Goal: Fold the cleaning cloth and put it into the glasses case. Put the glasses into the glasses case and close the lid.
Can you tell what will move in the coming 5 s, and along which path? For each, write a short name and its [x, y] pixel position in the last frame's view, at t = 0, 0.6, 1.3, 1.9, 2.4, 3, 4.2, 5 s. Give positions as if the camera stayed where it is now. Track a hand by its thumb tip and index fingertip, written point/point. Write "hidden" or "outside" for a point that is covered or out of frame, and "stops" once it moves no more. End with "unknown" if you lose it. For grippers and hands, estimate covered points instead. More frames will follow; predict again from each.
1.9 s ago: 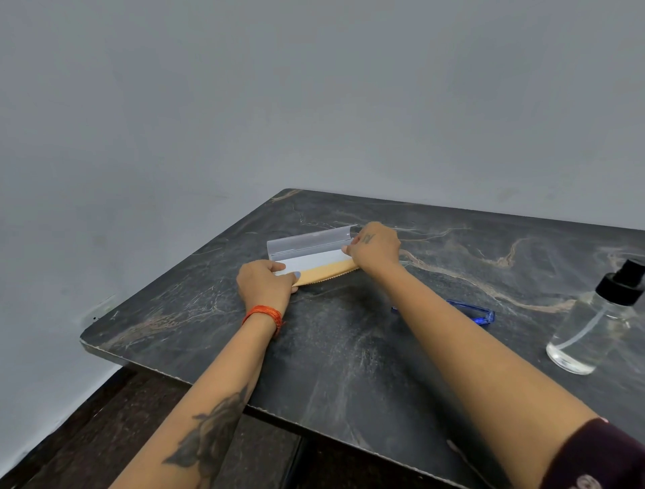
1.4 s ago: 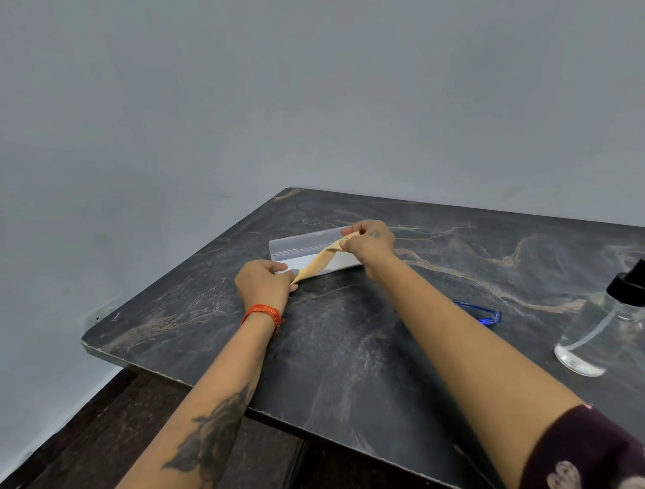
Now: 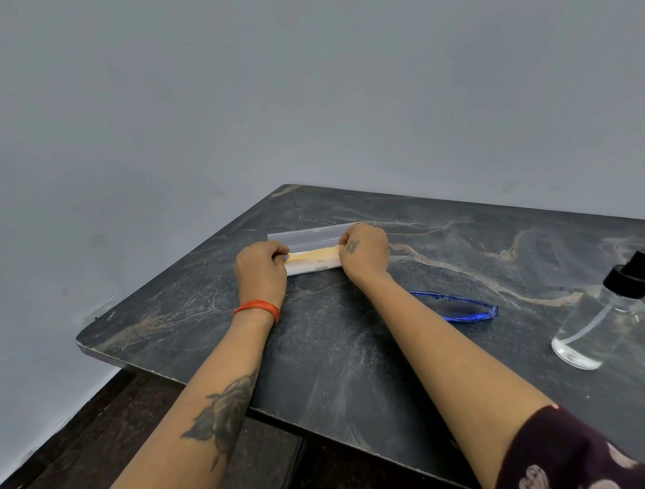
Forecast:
yellow cleaning cloth: [313, 255] [312, 257] [309, 260] [311, 271] [346, 297] stops
translucent plastic glasses case: [312, 252] [317, 248] [316, 248] [316, 254] [325, 265] [338, 269] stops
blue-framed sunglasses: [451, 308] [451, 308] [451, 308] [451, 308] [451, 308] [437, 313] [412, 255] [356, 249]
left hand: [277, 252]/[286, 248] [302, 255]/[300, 251] [304, 258]/[296, 253] [302, 243]/[277, 232] [309, 238]/[301, 243] [313, 240]/[305, 247] stops
right hand: [348, 242]/[347, 239] [326, 254]/[319, 253] [319, 251]/[328, 251] [322, 258]/[328, 259] [347, 259]/[341, 249] [439, 310]/[428, 304] [413, 252]/[412, 244] [360, 247]/[366, 238]

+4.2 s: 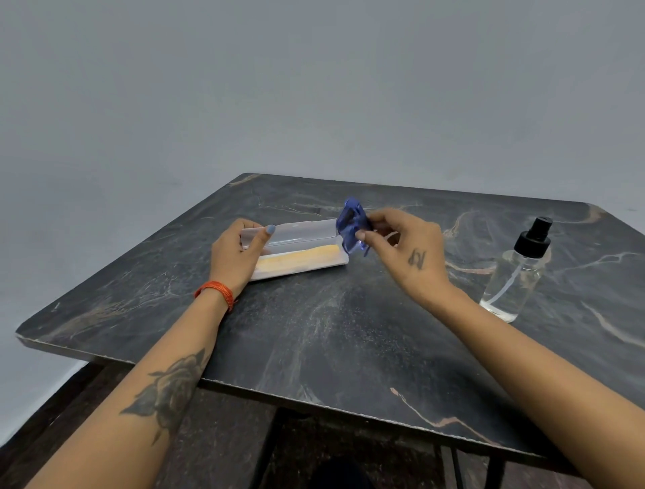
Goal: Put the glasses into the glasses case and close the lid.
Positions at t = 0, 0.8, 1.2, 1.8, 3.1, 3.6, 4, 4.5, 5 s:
blue-framed sunglasses: [353, 226] [308, 227] [308, 234] [304, 243] [300, 249] [298, 244] [300, 245] [300, 249] [298, 252]
right hand: [361, 229]/[360, 221] [315, 227]/[319, 219] [323, 236]/[325, 211] [307, 239]/[315, 217] [304, 251]/[320, 227] [304, 247]/[317, 224] [306, 250]/[318, 227] [302, 255]/[315, 231] [303, 248]/[303, 233]

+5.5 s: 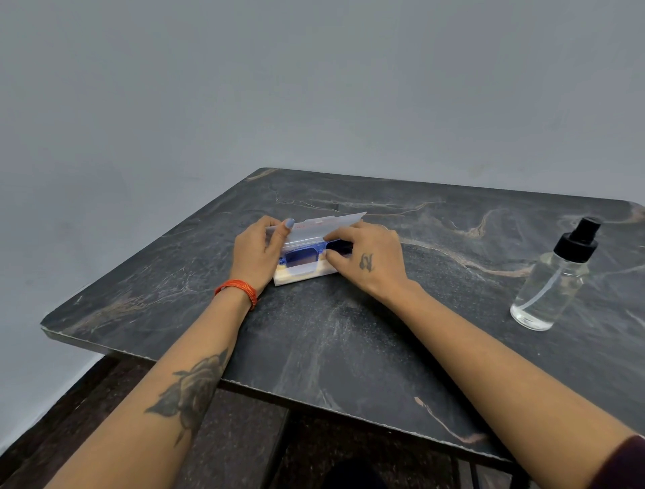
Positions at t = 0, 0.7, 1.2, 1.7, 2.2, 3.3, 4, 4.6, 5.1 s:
translucent plastic glasses case: [314, 250] [316, 249] [320, 249] [317, 256] [318, 259] [324, 253] [276, 208] [266, 218] [267, 218]
left hand: [291, 218]/[287, 230] [289, 219]/[286, 230] [294, 223]/[294, 229] [307, 242]/[306, 241] [304, 254]/[310, 242] [319, 282]/[311, 239] [279, 225]/[264, 203] [272, 232]/[254, 223] [277, 228]/[243, 202]
right hand: [328, 247]/[324, 235] [354, 247]/[325, 237] [360, 232]/[352, 212] [329, 265]/[330, 223] [340, 249]/[333, 235] [352, 248]/[363, 237] [293, 195]/[302, 184] [278, 207]/[284, 194] [286, 208]/[295, 191]

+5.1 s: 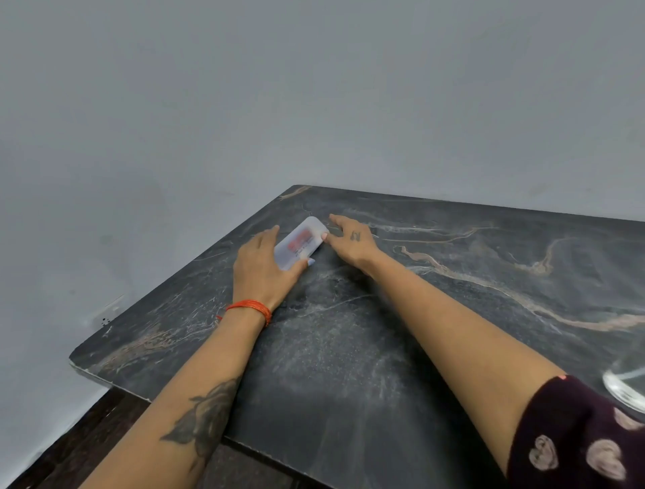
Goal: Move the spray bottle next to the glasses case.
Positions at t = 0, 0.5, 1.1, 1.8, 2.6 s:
clear spray bottle with black nozzle: [629, 378] [629, 378] outside [469, 269] [336, 234]
left hand: [312, 258]/[277, 228] [467, 248]/[436, 205] outside/[618, 307] [460, 296]/[458, 252] [332, 245]/[336, 222]
right hand: [322, 234]/[331, 215] [452, 199]/[456, 163] [644, 364]/outside [450, 287]/[464, 255] [329, 245]/[339, 225]

